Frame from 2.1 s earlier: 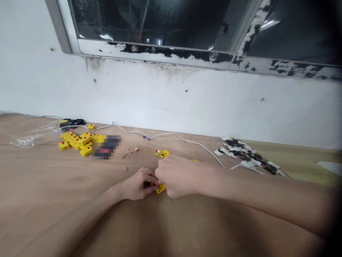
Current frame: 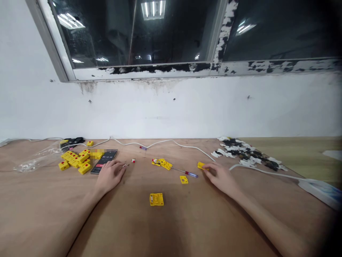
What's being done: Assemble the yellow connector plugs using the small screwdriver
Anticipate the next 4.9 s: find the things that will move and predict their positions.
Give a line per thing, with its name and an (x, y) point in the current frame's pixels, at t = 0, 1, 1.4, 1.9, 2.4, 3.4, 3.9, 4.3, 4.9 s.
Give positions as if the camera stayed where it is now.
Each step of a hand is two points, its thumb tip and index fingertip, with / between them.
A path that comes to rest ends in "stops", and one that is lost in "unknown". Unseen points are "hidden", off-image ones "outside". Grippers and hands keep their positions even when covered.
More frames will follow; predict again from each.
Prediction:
small purple and red screwdriver: (186, 173) (186, 173) (186, 173) (186, 173) (186, 173) (187, 173) (187, 170) (201, 165) (178, 199)
small red and white button switch: (134, 161) (152, 175) (160, 183) (162, 183) (162, 185) stops
small metal contact pin: (122, 168) (122, 168) (122, 168) hidden hidden hidden (130, 172) hidden hidden
left hand: (126, 168)/(126, 165) (153, 177)/(152, 176) (150, 187)/(154, 186) (123, 170)/(126, 167) (122, 171)/(124, 172) (124, 170)/(129, 164) (132, 170)/(133, 171) (164, 202)/(169, 204) (172, 223)/(173, 219)
right hand: (205, 169)/(202, 169) (162, 184)/(159, 174) (163, 182)/(159, 179) (163, 185)/(160, 181) (165, 185)/(161, 181) (194, 175)/(191, 175) (194, 172)/(193, 171) (204, 163)/(204, 157) (182, 198)/(178, 190)

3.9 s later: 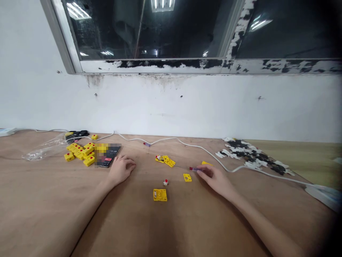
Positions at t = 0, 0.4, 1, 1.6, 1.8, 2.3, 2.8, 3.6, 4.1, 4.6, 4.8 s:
small purple and red screwdriver: (191, 168) (207, 164) (184, 195) (180, 198) (178, 197) (177, 198) (185, 188) (183, 189) (181, 190) hidden hidden
small metal contact pin: (134, 166) hidden hidden hidden hidden hidden (169, 197) (160, 190) (159, 189) (158, 186) (157, 185)
left hand: (136, 165)/(137, 166) (168, 197)/(173, 200) (174, 218)/(175, 215) (174, 219)/(174, 215) (173, 217)/(175, 217) (172, 214)/(171, 225) (166, 199)/(169, 203) (159, 186)/(155, 199) (159, 183)/(155, 196) (156, 177)/(157, 179) (156, 179)/(156, 177)
right hand: (197, 170)/(196, 169) (210, 162)/(211, 156) (187, 195)/(185, 187) (182, 199)/(179, 191) (179, 200)/(178, 192) (177, 197)/(172, 199) (190, 185)/(189, 182) (191, 189)/(195, 187) (192, 194)/(187, 180) (185, 178)/(176, 172) (170, 185)/(163, 180)

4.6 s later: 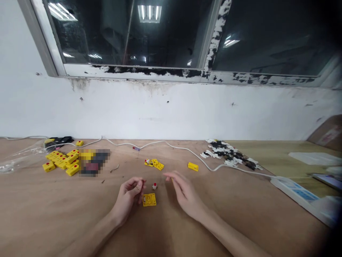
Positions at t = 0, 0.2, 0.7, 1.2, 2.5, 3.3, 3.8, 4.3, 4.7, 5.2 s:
small red and white button switch: (155, 186) (154, 187) (157, 191) (157, 191) (152, 196) (152, 198) (151, 196) stops
small metal contact pin: (145, 190) (144, 189) (143, 186) (153, 191) hidden hidden hidden hidden hidden hidden
left hand: (145, 182)/(145, 183) (145, 184)/(144, 181) (146, 185)/(144, 185) (153, 195)/(152, 193) (153, 200)/(151, 201) (151, 201)/(151, 203) (149, 198)/(149, 201) (150, 198)/(151, 199) stops
right hand: (172, 180)/(163, 175) (158, 188)/(152, 183) (158, 191)/(153, 189) (159, 196)/(155, 191) (153, 195)/(149, 196) (153, 197)/(148, 199) (150, 196)/(149, 196) (152, 196)/(150, 197) stops

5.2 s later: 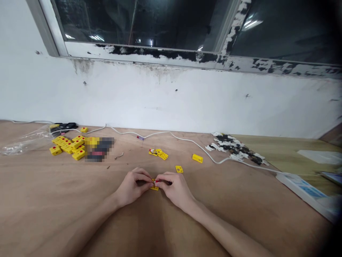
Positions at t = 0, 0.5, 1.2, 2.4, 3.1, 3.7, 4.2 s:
small purple and red screwdriver: hidden hidden hidden (167, 173) (160, 173) (161, 172) (185, 157)
right hand: (157, 182)/(154, 185) (158, 183)/(154, 185) (158, 181)/(153, 183) (169, 172)/(168, 165) (164, 173)/(158, 165) (165, 170)/(158, 171) (182, 158)/(179, 152)

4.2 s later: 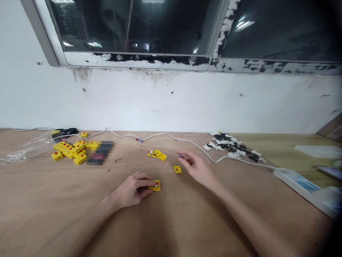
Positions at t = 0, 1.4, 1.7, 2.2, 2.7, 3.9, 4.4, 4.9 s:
small purple and red screwdriver: (182, 156) (188, 167) (188, 167) (191, 170) (195, 173) stops
left hand: (153, 191)/(158, 186) (117, 159)/(119, 161) (124, 159)/(126, 158) (130, 166)/(132, 167) (146, 169)/(146, 164) (157, 191)/(156, 183) (158, 191)/(156, 183) (147, 178)/(148, 170)
right hand: (180, 158)/(177, 153) (185, 167)/(182, 166) (185, 167)/(182, 166) (181, 168)/(175, 163) (168, 176)/(162, 172) (164, 187)/(158, 189) (165, 187)/(158, 191) (167, 181)/(161, 179)

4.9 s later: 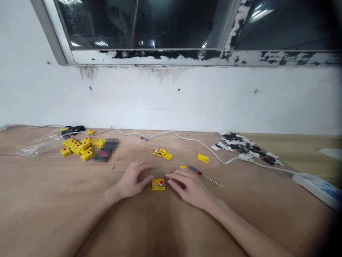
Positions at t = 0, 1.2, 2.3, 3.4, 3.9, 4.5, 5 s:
small purple and red screwdriver: (202, 174) (187, 162) hidden hidden (198, 164) stops
small square yellow cover with hole: (183, 168) (183, 168) (183, 168) (183, 168) (180, 177) (176, 181) (162, 184)
left hand: (151, 177)/(153, 169) (159, 181)/(159, 181) (160, 183)/(162, 184) (161, 183)/(162, 180) (159, 195)/(161, 182) stops
right hand: (172, 181)/(166, 178) (186, 164)/(181, 158) (170, 183)/(164, 185) (187, 166)/(182, 161) (175, 179)/(173, 176) (177, 187)/(173, 174) (161, 189)/(157, 181)

